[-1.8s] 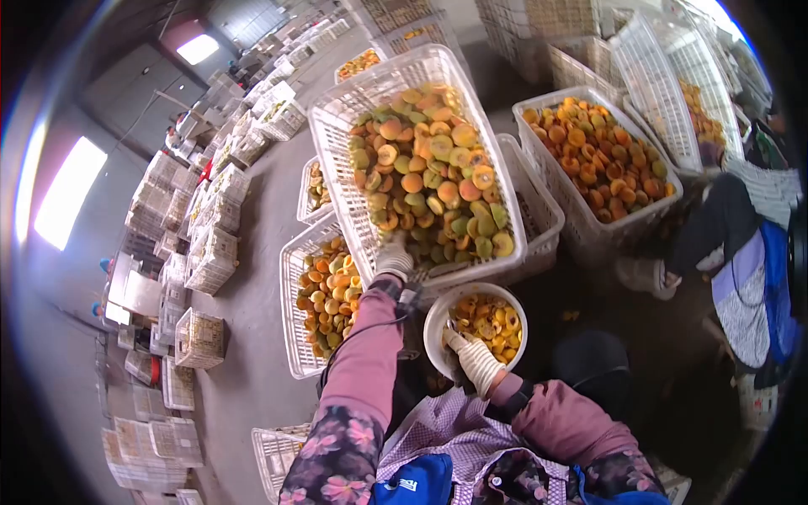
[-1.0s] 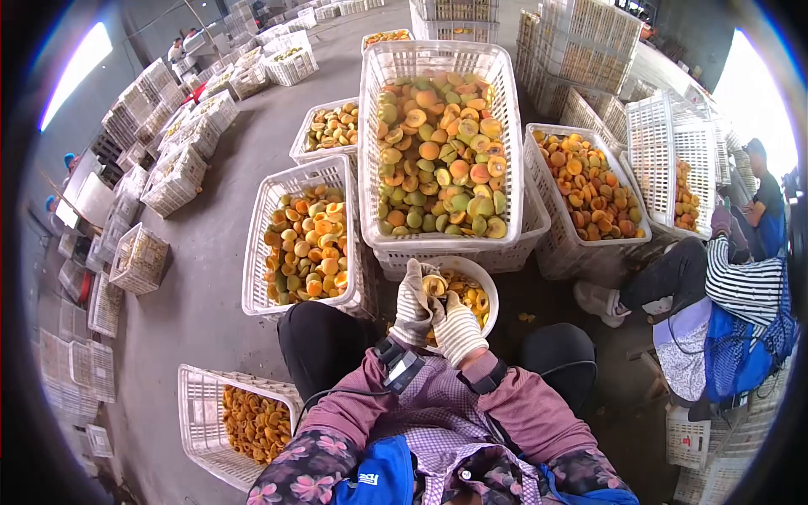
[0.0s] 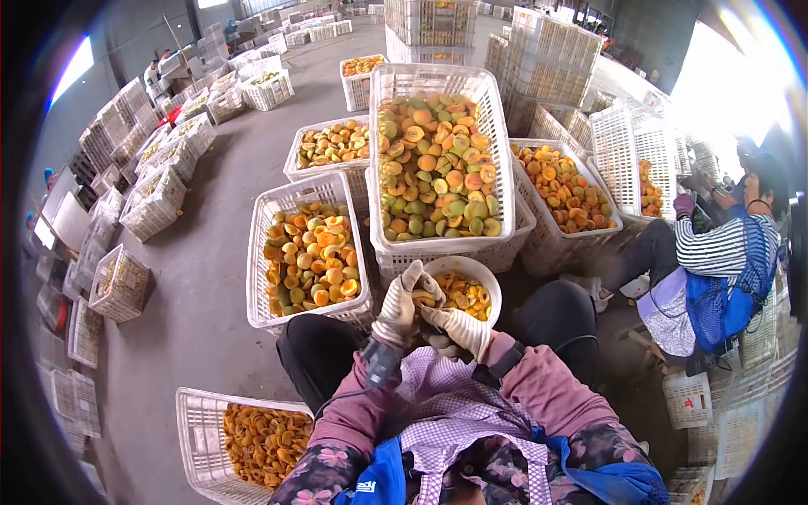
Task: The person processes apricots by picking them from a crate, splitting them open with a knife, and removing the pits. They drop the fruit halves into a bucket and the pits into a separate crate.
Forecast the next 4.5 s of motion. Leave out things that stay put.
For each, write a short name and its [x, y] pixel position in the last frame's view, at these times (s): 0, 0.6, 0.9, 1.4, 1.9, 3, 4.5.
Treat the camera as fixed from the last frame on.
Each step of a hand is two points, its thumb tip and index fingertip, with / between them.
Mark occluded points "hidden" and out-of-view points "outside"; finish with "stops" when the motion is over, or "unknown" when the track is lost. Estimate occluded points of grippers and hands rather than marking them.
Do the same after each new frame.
small pitting knife: [419, 304] [426, 290] [450, 298] [463, 268] [460, 289] [430, 306] [449, 279]
yellow apricot half: [423, 298] [385, 256] hidden hidden hidden hidden hidden
green apricot half: hidden hidden hidden [456, 242] [465, 275] [433, 289] hidden
left hand: [416, 265]/[431, 286] [358, 253]/[378, 241] [411, 214]/[414, 213] [456, 234]/[458, 230] [458, 252]/[457, 248] [417, 253]/[431, 272] [420, 240]/[410, 231]
right hand: [424, 308]/[423, 326] [429, 294]/[431, 318] [451, 292]/[448, 311] [467, 267]/[461, 270] [458, 291]/[460, 295] [430, 315]/[429, 307] [447, 279]/[439, 295]

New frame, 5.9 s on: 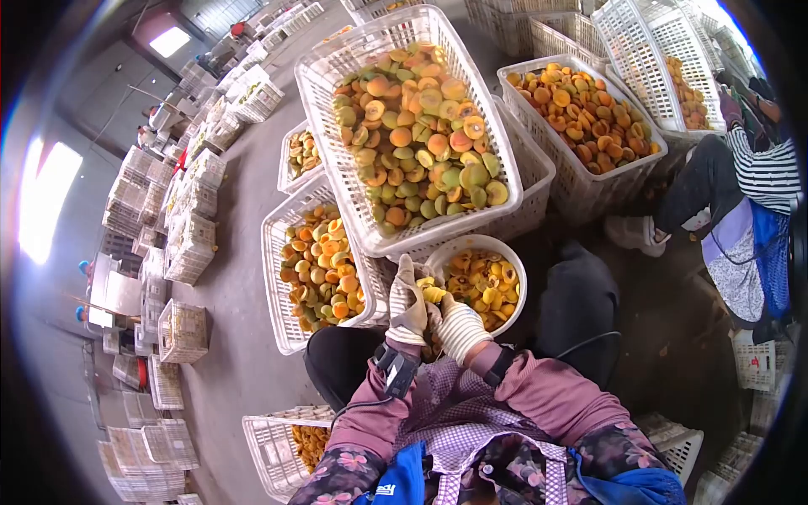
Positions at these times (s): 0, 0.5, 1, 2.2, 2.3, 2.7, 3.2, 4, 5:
small pitting knife: [436, 304] [436, 305] [453, 282] [443, 292] [443, 292] hidden hidden hidden [451, 296]
orange apricot half: hidden hidden hidden [436, 277] [437, 279] [434, 277] [430, 303] hidden hidden
left hand: [406, 261]/[426, 274] [416, 264]/[429, 267] [394, 210]/[395, 202] [418, 257]/[436, 264] [416, 256]/[435, 265] [415, 260]/[433, 264] [417, 271]/[435, 273] [466, 198]/[465, 178] [415, 274]/[441, 274]
right hand: [429, 305]/[439, 297] [424, 302]/[414, 308] [455, 286]/[443, 308] [434, 297]/[438, 289] [436, 300]/[445, 295] [438, 308]/[441, 298] [423, 319]/[427, 336] [471, 281]/[465, 303] [442, 303]/[454, 292]

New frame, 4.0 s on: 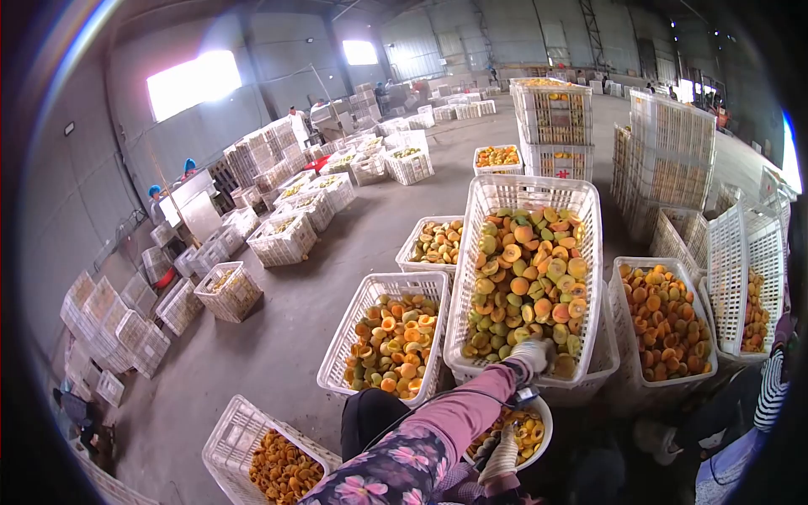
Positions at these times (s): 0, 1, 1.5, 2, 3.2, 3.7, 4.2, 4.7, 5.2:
small pitting knife: hidden [491, 426] [471, 438] hidden [488, 418] [485, 418] [482, 425] [478, 435] [477, 438]
green apricot half: hidden hidden hidden hidden [486, 410] [483, 409] [488, 414] [481, 424] [479, 427]
left hand: [542, 360]/[550, 343] [478, 397]/[495, 407] [479, 398]/[486, 418] [506, 363]/[508, 356] [481, 402]/[491, 402] [487, 412]/[490, 404] [488, 402]/[492, 407] [477, 412]/[490, 417] [484, 409]/[490, 421]
right hand: [511, 423]/[497, 437] [483, 427]/[494, 425] [465, 436]/[458, 444] [497, 422]/[486, 431] [483, 420]/[489, 415] [485, 422]/[489, 416] [477, 425]/[478, 424] [466, 436]/[468, 431] [464, 438]/[460, 434]

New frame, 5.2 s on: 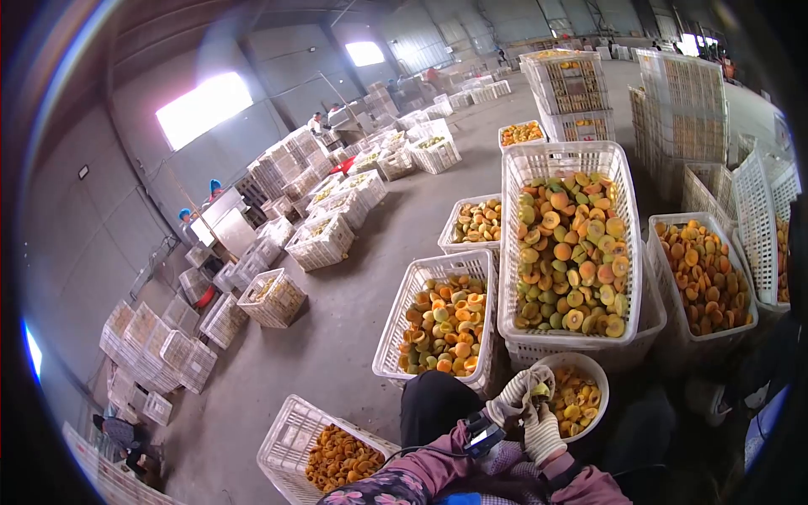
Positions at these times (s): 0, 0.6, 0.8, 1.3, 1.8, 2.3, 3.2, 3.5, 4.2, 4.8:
small pitting knife: [538, 404] [535, 400] [537, 399] [541, 399] [545, 399] [533, 405] hidden hidden hidden [553, 392]
green apricot half: [540, 391] [486, 333] hidden hidden hidden hidden hidden hidden hidden hidden
yellow apricot half: hidden hidden hidden hidden [539, 391] [533, 392] [528, 408] hidden hidden hidden
left hand: [544, 372]/[550, 385] [474, 333]/[498, 325] [570, 314]/[578, 299] [576, 316]/[576, 300] [534, 380]/[545, 372] [524, 375]/[537, 382] [537, 405]/[536, 408] [534, 397]/[540, 409] [565, 326]/[562, 315] [552, 372]/[564, 361]
right hand: [526, 405]/[521, 403] [536, 402]/[523, 419] [548, 396]/[537, 413] [549, 396]/[540, 409] [541, 397]/[540, 390] [527, 410]/[535, 405] [513, 441]/[510, 433] [516, 421]/[510, 429] [542, 401]/[531, 417] [547, 402]/[547, 395]

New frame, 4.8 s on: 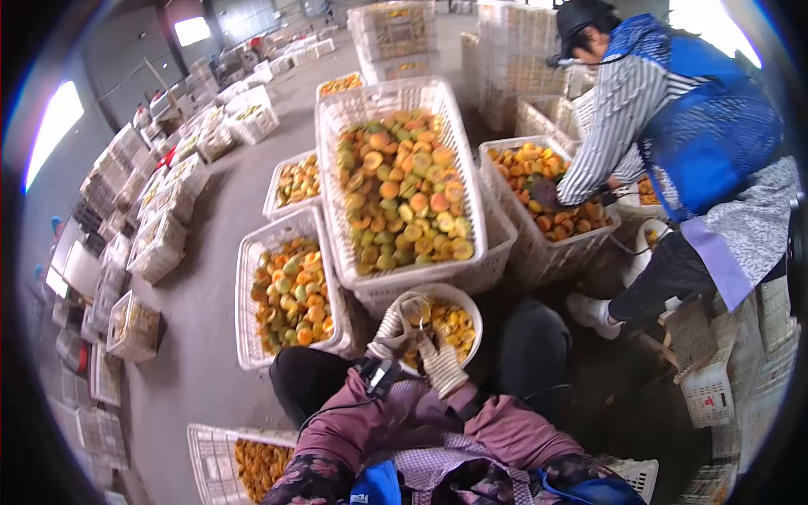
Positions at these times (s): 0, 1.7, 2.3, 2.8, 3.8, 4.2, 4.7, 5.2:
small pitting knife: [420, 328] [418, 352] [413, 352] [397, 362] [413, 321] [408, 339] [401, 342] [391, 364]
yellow-green apricot half: [417, 313] [414, 339] [400, 343] [372, 326] hidden hidden hidden hidden
orange apricot half: hidden hidden hidden hidden [411, 297] [395, 327] [389, 329] [388, 353]
left hand: [411, 309]/[420, 295] [403, 323]/[414, 328] [383, 322]/[401, 333] [342, 303]/[363, 311] [405, 282]/[415, 283] [377, 303]/[399, 312] [368, 306]/[389, 315] [394, 323]/[402, 344]
right hand: [419, 340]/[416, 333] [412, 367]/[412, 355] [405, 358]/[406, 352] [396, 361]/[390, 364] [406, 326]/[405, 326] [398, 342]/[402, 335] [392, 344]/[405, 340] [381, 367]/[373, 361]

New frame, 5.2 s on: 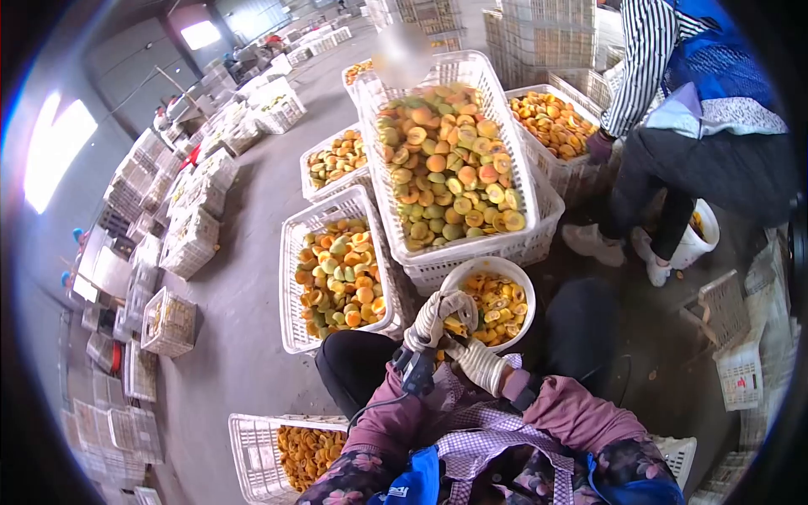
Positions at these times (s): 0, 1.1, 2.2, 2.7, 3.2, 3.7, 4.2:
small pitting knife: [453, 337] [476, 306] [469, 320] [457, 343] [484, 318] [477, 314] hidden
yellow-green apricot half: hidden [459, 223] [464, 309] [460, 331] hidden hidden hidden
left hand: [461, 293]/[467, 315] [458, 216]/[456, 209] [451, 291]/[465, 297] [454, 302]/[460, 327] [369, 233]/[384, 215] [497, 187]/[497, 174] [481, 268]/[481, 251]
right hand: [444, 341]/[434, 335] [473, 308]/[466, 319] [460, 328]/[461, 312] [452, 354]/[446, 344] [478, 316]/[472, 332] [471, 312]/[466, 312] [488, 304]/[485, 302]

